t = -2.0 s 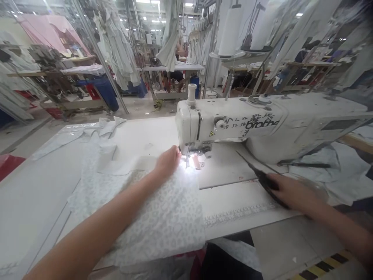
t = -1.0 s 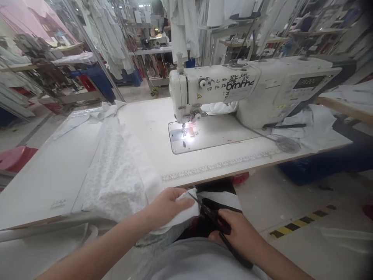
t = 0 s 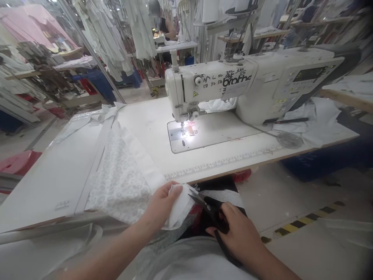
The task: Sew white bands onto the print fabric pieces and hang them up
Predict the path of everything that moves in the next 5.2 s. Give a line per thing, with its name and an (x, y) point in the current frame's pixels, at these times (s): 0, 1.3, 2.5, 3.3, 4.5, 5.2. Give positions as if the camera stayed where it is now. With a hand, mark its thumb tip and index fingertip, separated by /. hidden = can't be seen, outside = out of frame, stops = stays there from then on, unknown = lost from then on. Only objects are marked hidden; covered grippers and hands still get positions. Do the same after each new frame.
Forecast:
black scissors: (211, 213) (217, 174) (231, 126) stops
leopard print fabric piece: (127, 179) (127, 174) (122, 176) (137, 205) outside (146, 256)
left hand: (183, 185)/(183, 190) (181, 159)/(182, 160) (192, 193)/(191, 189) (188, 187)/(184, 180) unknown
right hand: (212, 225)/(221, 221) (217, 185)/(224, 180) (195, 188)/(200, 189) (196, 182)/(195, 194) (205, 202)/(212, 209) (164, 217)/(163, 221)

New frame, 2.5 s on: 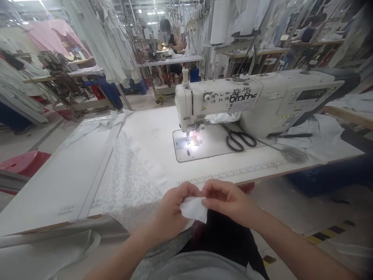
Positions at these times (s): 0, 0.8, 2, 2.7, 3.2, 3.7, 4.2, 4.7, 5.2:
leopard print fabric piece: (140, 188) (154, 218) outside (148, 270) outside outside outside outside hidden
leopard print fabric piece: hidden hidden hidden hidden (153, 253) (123, 183) (156, 190) (162, 174) (155, 180)
white fabric band: (232, 212) (232, 212) (232, 212) (232, 212) (232, 212) (232, 212) (232, 212) (213, 207) (208, 221)
left hand: (199, 206)/(198, 201) (194, 198)/(191, 192) unknown
right hand: (202, 201)/(207, 203) (204, 195)/(202, 207) (213, 216)/(220, 224) (165, 228)/(165, 232) (164, 233)/(170, 232) (161, 224)/(165, 224) (195, 230)/(186, 234) (229, 209)/(224, 208) (224, 231)/(232, 244)

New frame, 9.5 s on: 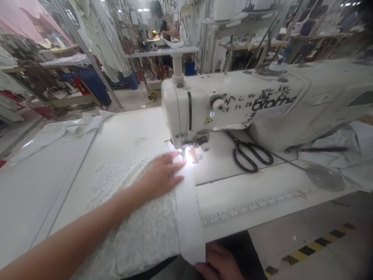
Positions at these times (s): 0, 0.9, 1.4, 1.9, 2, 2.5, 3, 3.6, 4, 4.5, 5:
leopard print fabric piece: (137, 210) (149, 212) (139, 217) (134, 213) (136, 207) (142, 198) (139, 193) (146, 201) (145, 203) (147, 201) (145, 205)
white fabric band: (189, 210) (193, 211) (192, 219) (189, 215) (188, 206) (188, 205) (188, 194) (195, 214) stops
left hand: (183, 177)/(187, 164) (142, 182)/(140, 168) (170, 209)/(175, 194) (183, 217)/(185, 191) (182, 205)/(184, 182) (178, 165)/(176, 152) (186, 270)/(202, 235) outside outside outside outside
right hand: (199, 265)/(192, 269) outside outside (211, 262)/(203, 273) (208, 242)/(201, 255) (193, 181)/(190, 191) (218, 253)/(207, 247) outside outside outside outside

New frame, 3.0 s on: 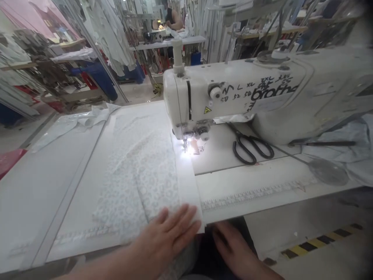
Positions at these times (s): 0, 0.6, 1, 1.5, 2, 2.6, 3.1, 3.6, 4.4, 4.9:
leopard print fabric piece: (143, 179) (149, 185) (147, 187) (149, 185) (147, 188) (138, 185) (142, 168) (145, 161) (142, 148) (144, 145)
white fabric band: (188, 183) (193, 200) (194, 202) (195, 200) (195, 199) (189, 204) (186, 183) (181, 162) (171, 135) (172, 132)
left hand: (184, 246)/(199, 217) (201, 274)/(209, 268) (197, 270)/(208, 268) (206, 277)/(215, 273) (203, 269)/(209, 267) (173, 206)/(175, 185) (184, 191)/(186, 171) (180, 180)/(184, 170) (179, 163)/(191, 160) (177, 151)/(186, 152)
right hand: (213, 235)/(203, 229) (209, 267)/(210, 278) (212, 269)/outside (212, 271)/outside (221, 274)/(211, 275) (207, 266)/(201, 275) (203, 216)/(196, 226) (192, 176)/(191, 183) (193, 159)/(187, 162) (191, 160)/(187, 157)

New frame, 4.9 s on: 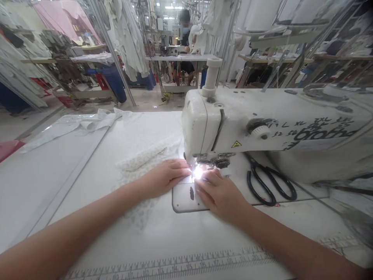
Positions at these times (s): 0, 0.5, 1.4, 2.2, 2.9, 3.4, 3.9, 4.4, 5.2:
leopard print fabric piece: (149, 163) (147, 162) (73, 187) (79, 192) (113, 169) stops
white fabric band: (182, 152) (180, 149) (67, 205) (37, 226) (93, 190) (94, 190) (100, 187) (95, 187) (92, 190)
left hand: (186, 177)/(196, 177) (182, 163)/(188, 167) unknown
right hand: (201, 189)/(195, 183) (205, 186)/(200, 185) (141, 202)/(142, 174) (176, 278)/(161, 261) (202, 208)/(196, 186) (202, 210)/(196, 188) (200, 210)/(196, 185) (201, 211)/(196, 185) (204, 219)/(197, 195)

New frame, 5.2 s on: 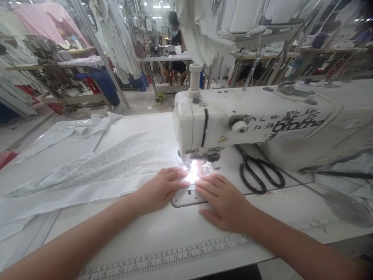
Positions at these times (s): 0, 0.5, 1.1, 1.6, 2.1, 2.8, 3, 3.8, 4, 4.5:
black scissors: (254, 166) (254, 166) (257, 170) (223, 219) outside outside outside (280, 184) stops
leopard print fabric piece: (111, 170) (106, 170) (97, 169) (61, 194) (16, 278) (40, 275) (42, 270) (38, 277) hidden hidden
white fabric band: (93, 192) (91, 194) (47, 204) (29, 227) outside outside outside outside hidden hidden
left hand: (179, 187)/(193, 187) (177, 168)/(186, 169) (187, 165)/(191, 160) (167, 190)/(166, 188) outside/(181, 277) outside/(189, 276) outside/(189, 279) (158, 279)/(178, 256) unknown
right hand: (201, 211)/(194, 190) (235, 181)/(231, 173) (263, 177)/(263, 173) (224, 250)/(229, 223) outside outside outside outside unknown

